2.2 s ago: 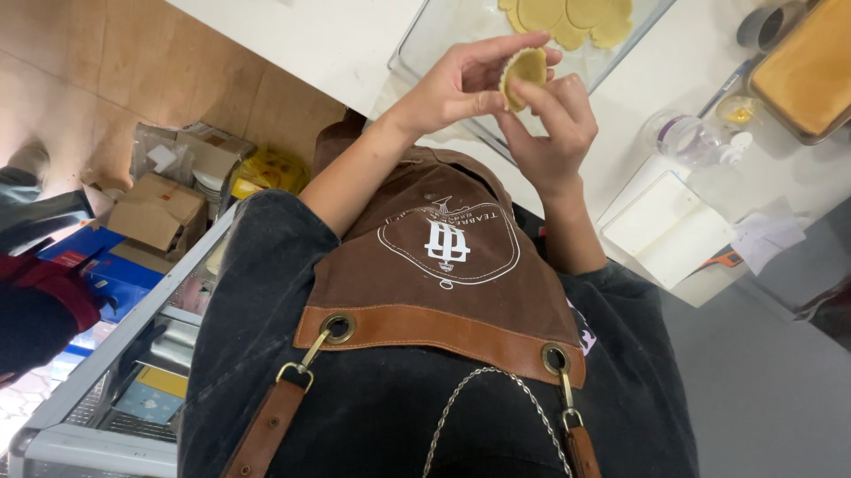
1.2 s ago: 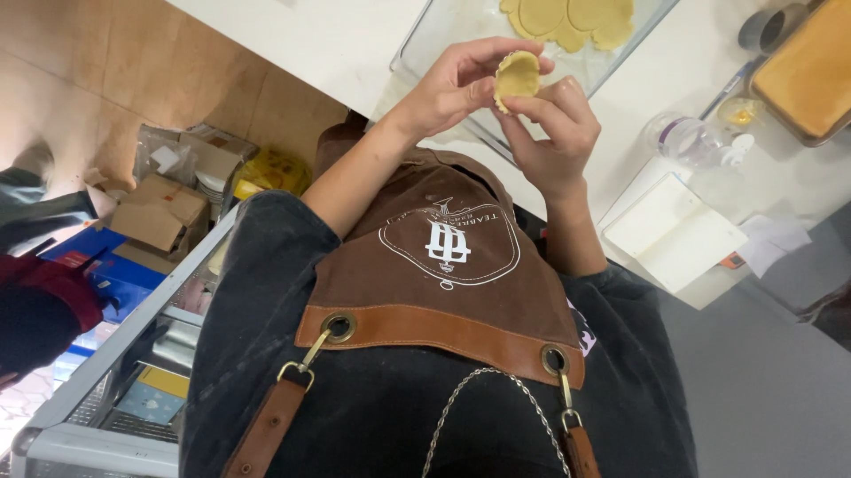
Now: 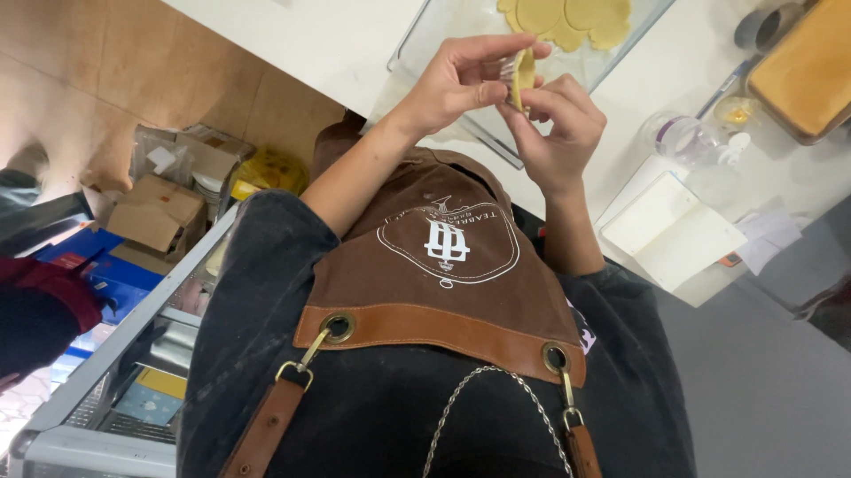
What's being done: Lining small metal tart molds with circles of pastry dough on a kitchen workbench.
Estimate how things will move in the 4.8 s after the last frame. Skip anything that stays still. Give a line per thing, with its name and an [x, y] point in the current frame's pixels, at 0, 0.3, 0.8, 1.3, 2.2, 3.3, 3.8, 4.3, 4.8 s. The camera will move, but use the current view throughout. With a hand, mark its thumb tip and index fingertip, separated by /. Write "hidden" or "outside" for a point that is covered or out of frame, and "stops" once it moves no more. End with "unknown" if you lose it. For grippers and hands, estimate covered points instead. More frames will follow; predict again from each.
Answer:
small fluted metal tart mold lined with dough: [519, 78] [517, 79] [520, 76] [520, 74] [503, 67] [513, 77] [511, 69] [507, 56] [497, 79]
left hand: [509, 102]/[531, 43] [507, 101]/[529, 44] [512, 97]/[540, 42] [511, 95]/[533, 41] [510, 70]/[518, 55] [516, 82]/[531, 70] [512, 70]/[524, 62] [499, 54]/[519, 47] [484, 47]/[503, 74]
right hand: [500, 100]/[511, 95] [499, 107]/[514, 92] [507, 104]/[515, 100] [507, 101]/[514, 99] [516, 54]/[534, 31] [527, 67]/[535, 65] [549, 50]/[536, 52] [523, 51]/[523, 53] [508, 74]/[519, 72]

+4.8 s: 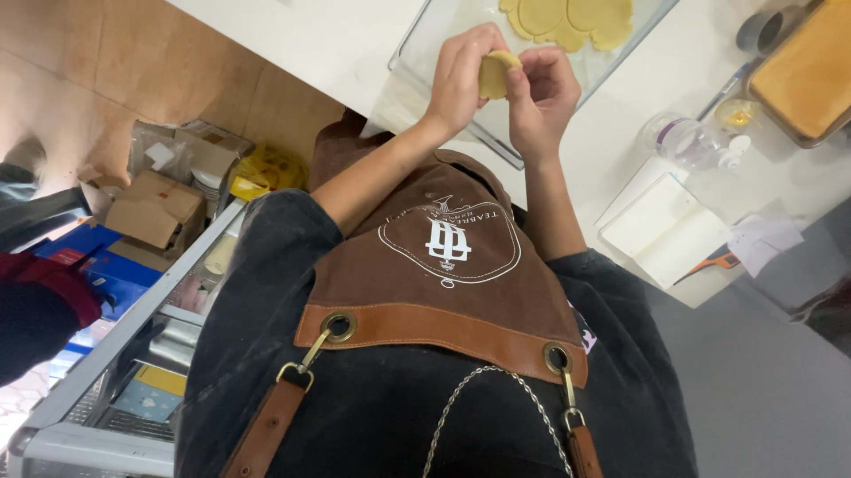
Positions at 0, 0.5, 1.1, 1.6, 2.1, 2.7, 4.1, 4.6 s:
small fluted metal tart mold lined with dough: [497, 74] [501, 76] [502, 102] [493, 63] [491, 76] [493, 77] [509, 59] [504, 43]
left hand: [485, 41]/[503, 69] [495, 33]/[508, 71] [507, 64]/[495, 102] [481, 32]/[502, 45] [489, 41]/[501, 65] [491, 45]/[504, 67] [494, 57]/[507, 22] [486, 51]/[506, 5]
right hand: [509, 69]/[519, 68] [522, 61]/[519, 56] [514, 72]/[525, 92] [538, 50]/[529, 43] [499, 54]/[511, 74] [519, 55]/[513, 85] [526, 59]/[532, 65] [490, 86]/[510, 57]

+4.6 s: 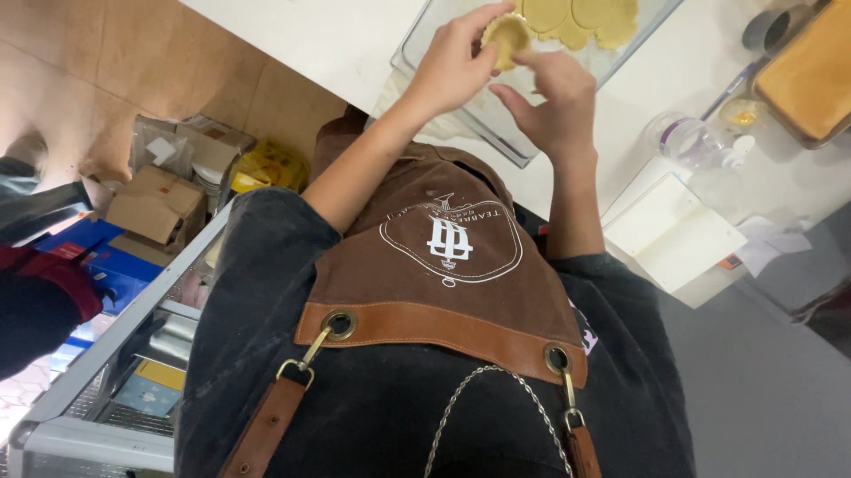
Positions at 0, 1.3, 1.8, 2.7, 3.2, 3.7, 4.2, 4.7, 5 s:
small fluted metal tart mold lined with dough: [507, 41] [523, 80] [524, 83] [519, 76] [520, 82] [518, 83] [514, 80] [517, 75] [525, 64]
left hand: [489, 49]/[510, 2] [508, 122]/[533, 53] [505, 123]/[540, 47] [494, 125]/[537, 43] [497, 116]/[539, 48] [495, 112]/[540, 55] [490, 96]/[525, 43] [493, 95]/[537, 41] [518, 100]/[540, 26]
right hand: [493, 85]/[513, 56] [509, 103]/[512, 108] [505, 108]/[509, 109] [498, 104]/[504, 104] [496, 103]/[501, 100] [490, 108]/[501, 101] [494, 107]/[498, 103] [498, 102]/[502, 103] [508, 107]/[546, 53]

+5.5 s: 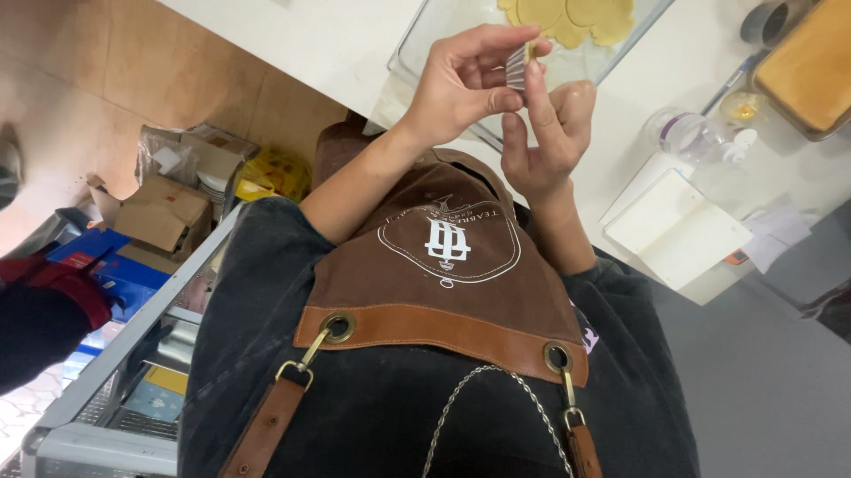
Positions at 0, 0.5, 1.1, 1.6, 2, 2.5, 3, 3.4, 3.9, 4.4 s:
small fluted metal tart mold lined with dough: [521, 66] [538, 80] [534, 83] [530, 79] [521, 80] [508, 76] [495, 81] [496, 77] [489, 88] [490, 59]
left hand: [524, 109]/[533, 32] [523, 100]/[562, 37] [512, 106]/[546, 38] [536, 100]/[561, 50] [495, 42]/[546, 64] [479, 34]/[529, 51] [483, 28]/[512, 66] [495, 36]/[504, 56] [502, 34]/[507, 72] [487, 16]/[503, 52]
right hand: [509, 105]/[528, 65] [511, 91]/[533, 72] [529, 144]/[554, 72] [539, 64]/[552, 56] [546, 48]/[555, 77] [537, 56]/[531, 85] [524, 69]/[515, 96] [525, 55]/[519, 85] [509, 60]/[508, 86] [537, 46]/[522, 62]

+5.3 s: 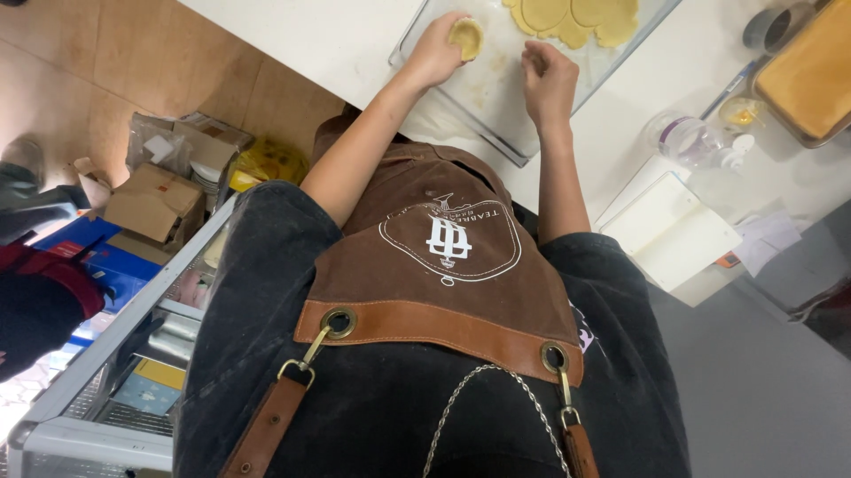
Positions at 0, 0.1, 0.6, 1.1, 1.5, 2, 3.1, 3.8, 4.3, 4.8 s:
small fluted metal tart mold lined with dough: [465, 40] [467, 42] [494, 61] [502, 61] [505, 54] stops
left hand: [459, 50]/[470, 20] [462, 50]/[473, 22] [484, 68]/[513, 35] [493, 66]/[528, 44] [492, 69]/[531, 31] [500, 79]/[536, 26] [501, 70]/[534, 24] [494, 64]/[529, 29] [499, 83]/[527, 24] [493, 72]/[520, 20]
right hand: [526, 56]/[526, 44] [514, 73]/[524, 47] [496, 79]/[494, 74] [495, 80]/[501, 83] [495, 75]/[500, 71] [504, 71]/[501, 70] [496, 72]/[494, 69] [497, 74]/[496, 76] [498, 75]/[499, 71] [492, 80]/[499, 65]

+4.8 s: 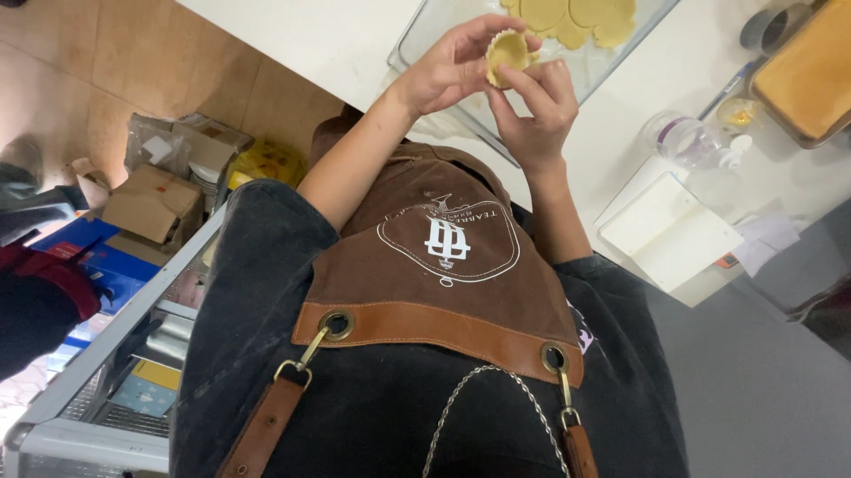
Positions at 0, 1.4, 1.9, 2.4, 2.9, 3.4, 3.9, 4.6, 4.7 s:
small fluted metal tart mold lined with dough: [508, 57] [505, 58] [513, 58] [521, 58] [519, 56] [522, 56] [512, 67] [524, 70] [516, 70]
left hand: [493, 76]/[520, 25] [487, 70]/[523, 33] [500, 78]/[527, 31] [513, 76]/[546, 36] [512, 82]/[536, 41] [509, 49]/[545, 35] [495, 33]/[516, 62] [509, 44]/[536, 63] [503, 42]/[537, 50]
right hand: [492, 84]/[499, 70] [493, 84]/[496, 79] [494, 84]/[498, 74] [508, 77]/[514, 43] [509, 72]/[514, 52] [524, 76]/[523, 73] [486, 91]/[525, 35] [490, 86]/[536, 45] [493, 89]/[530, 45]

